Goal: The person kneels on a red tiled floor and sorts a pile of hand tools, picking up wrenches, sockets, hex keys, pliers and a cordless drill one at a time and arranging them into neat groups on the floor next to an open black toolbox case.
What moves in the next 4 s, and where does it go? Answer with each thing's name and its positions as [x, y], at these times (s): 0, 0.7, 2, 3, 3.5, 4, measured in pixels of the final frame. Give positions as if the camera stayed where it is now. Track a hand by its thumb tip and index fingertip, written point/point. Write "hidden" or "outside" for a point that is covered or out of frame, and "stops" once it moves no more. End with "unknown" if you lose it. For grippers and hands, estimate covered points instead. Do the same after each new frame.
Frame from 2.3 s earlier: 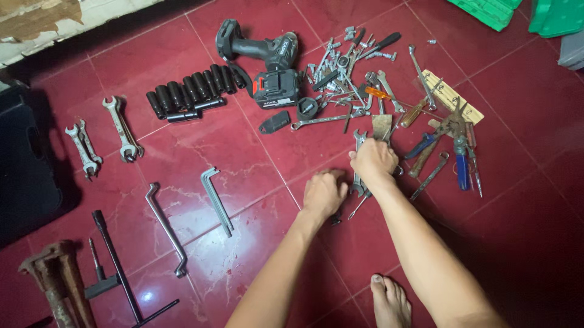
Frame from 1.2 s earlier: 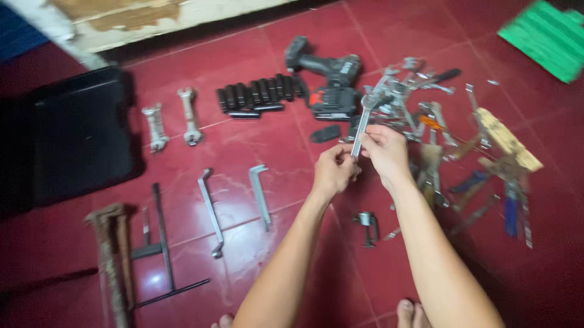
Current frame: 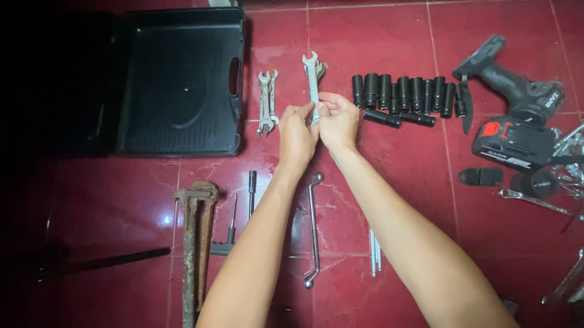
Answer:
large silver open-end wrench: [313, 87] [313, 93] [307, 99] stops
small silver open-end wrench: hidden hidden hidden [382, 168] [275, 95] [260, 90]
left hand: [316, 122]/[311, 102] [315, 126]/[312, 105] [542, 290]/[539, 270] [395, 203]/[391, 191] [265, 119]/[268, 111] [261, 97]/[252, 102]
right hand: [320, 105]/[321, 96] [324, 111]/[325, 105] [550, 271]/outside [395, 190]/[391, 179] [271, 119]/[274, 109] [269, 101]/[265, 100]

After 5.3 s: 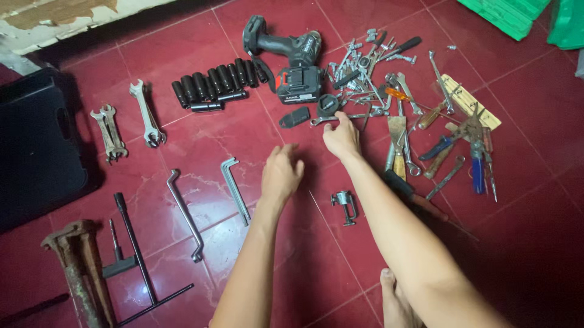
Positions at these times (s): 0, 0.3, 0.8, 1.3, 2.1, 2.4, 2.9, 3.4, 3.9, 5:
medium chrome ring wrench: [345, 118] [338, 136] [320, 122] [204, 193] [179, 215] [189, 210] stops
long chrome ring wrench: hidden hidden hidden hidden hidden hidden [403, 117] [400, 115] [382, 108] [183, 214]
left hand: [299, 162]/[295, 144] [306, 159]/[304, 149] [300, 157]/[295, 145] [181, 205]/[176, 202] [169, 192]/[159, 191] [242, 146]/[240, 142] [384, 131]/[388, 120] [393, 136]/[397, 124] [387, 107]/[387, 101] [174, 218]/[165, 221]
right hand: [328, 122]/[337, 111] [330, 135]/[332, 132] [307, 133]/[307, 121] [197, 211]/[195, 204] [180, 216]/[179, 204] [247, 165]/[248, 162] [404, 130]/[408, 124] [416, 128]/[416, 128] [397, 123]/[395, 130] [179, 237]/[181, 232]

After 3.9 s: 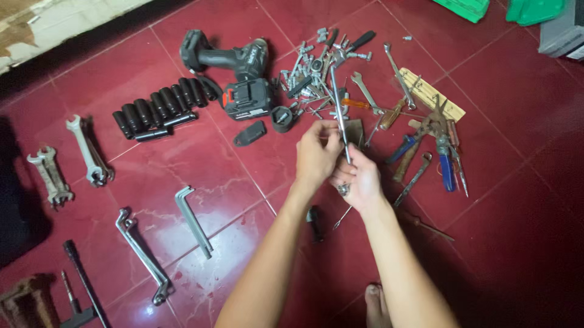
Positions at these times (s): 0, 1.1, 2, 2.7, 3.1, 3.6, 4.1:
long chrome ring wrench: [341, 123] [130, 263] [146, 259] [146, 251] stops
slim chrome ring wrench: [399, 76] [399, 76] [399, 76] [399, 76] [399, 76] [391, 69] [358, 42]
left hand: [336, 131]/[337, 122] [125, 268]/[115, 273] [144, 262]/[129, 267] [173, 194]/[163, 189] [306, 131]/[303, 123] [370, 113]/[365, 105] [356, 86]/[350, 79]
right hand: [351, 144]/[349, 153] [129, 291]/[132, 284] [137, 286]/[137, 269] [185, 218]/[186, 207] [325, 140]/[323, 136] [391, 84]/[400, 78] [349, 66]/[354, 64]

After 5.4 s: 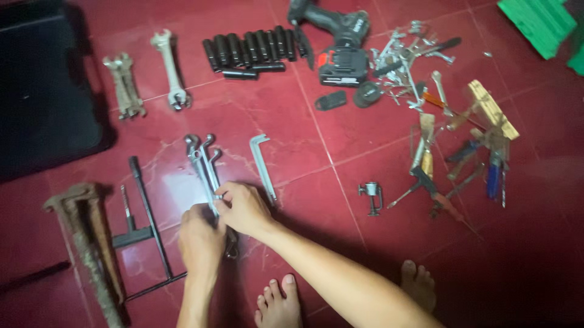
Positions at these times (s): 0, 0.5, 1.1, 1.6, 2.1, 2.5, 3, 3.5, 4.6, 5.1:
slim chrome ring wrench: [205, 184] [199, 194] [212, 203] stops
small metal clamp: [371, 196] [371, 196] [347, 192] [208, 213] [131, 270] hidden hidden hidden [148, 266] [148, 266]
small rusty hex key: [412, 138] [412, 138] [412, 138] [412, 138] [412, 138] [412, 138] [412, 138] [412, 138] [284, 163] [278, 160]
left hand: [221, 212]/[206, 209] [224, 212]/[198, 199] [303, 209]/[298, 186] [195, 236]/[188, 226] [124, 284]/[110, 280] [181, 233]/[170, 223] [391, 190]/[389, 173] [406, 185]/[409, 166] [288, 177]/[279, 164] [292, 175]/[288, 162]
right hand: [217, 202]/[219, 194] [315, 194]/[313, 190] [343, 194]/[349, 183] [217, 229]/[210, 204] [146, 284]/[127, 255] [205, 229]/[196, 221] [393, 184]/[389, 172] [436, 156]/[438, 154] [293, 174]/[293, 170] [336, 135]/[338, 122]

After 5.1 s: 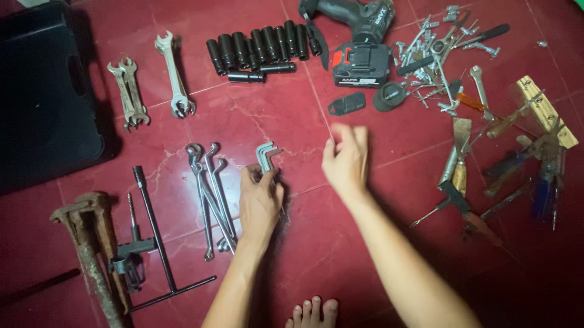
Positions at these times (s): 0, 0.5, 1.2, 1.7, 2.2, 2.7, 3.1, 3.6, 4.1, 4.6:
black plastic hex key holder: [347, 104] [315, 145] [301, 156] [313, 157] stops
black T-handle needle tool: [448, 200] [448, 200] [448, 200] [448, 200] [448, 200] [448, 200] [433, 202] [338, 179] [178, 252] [167, 255]
left hand: [278, 185]/[275, 170] [279, 182]/[272, 167] [312, 176]/[310, 158] [382, 173]/[384, 157] [390, 169]/[389, 151] [389, 172]/[394, 152] [404, 184]/[402, 162] [323, 201]/[320, 191] [140, 283]/[134, 277] [149, 287]/[130, 278]
right hand: [329, 142]/[333, 128] [315, 148]/[322, 137] [334, 151]/[335, 142] [394, 147]/[395, 137] [397, 167]/[398, 156] [400, 192]/[405, 171] [451, 193]/[465, 177] [351, 195]/[350, 190] [182, 270]/[182, 257] [165, 272]/[166, 257]

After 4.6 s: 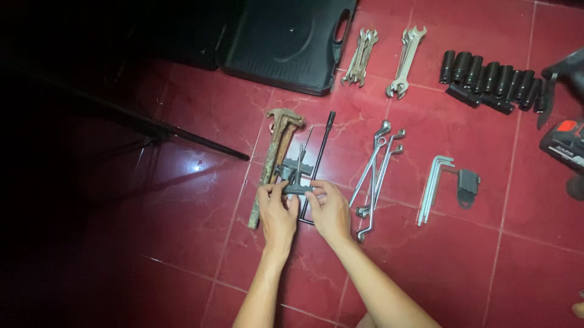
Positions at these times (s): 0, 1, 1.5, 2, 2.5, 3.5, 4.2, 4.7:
blue-handled tin snips: outside outside outside outside [353, 141] hidden hidden [274, 165]
left hand: [294, 196]/[286, 181] outside outside outside [329, 183]/[323, 175] [495, 183]/[516, 145] outside outside
right hand: [308, 194]/[313, 184] outside outside outside [380, 195]/[387, 180] outside outside outside

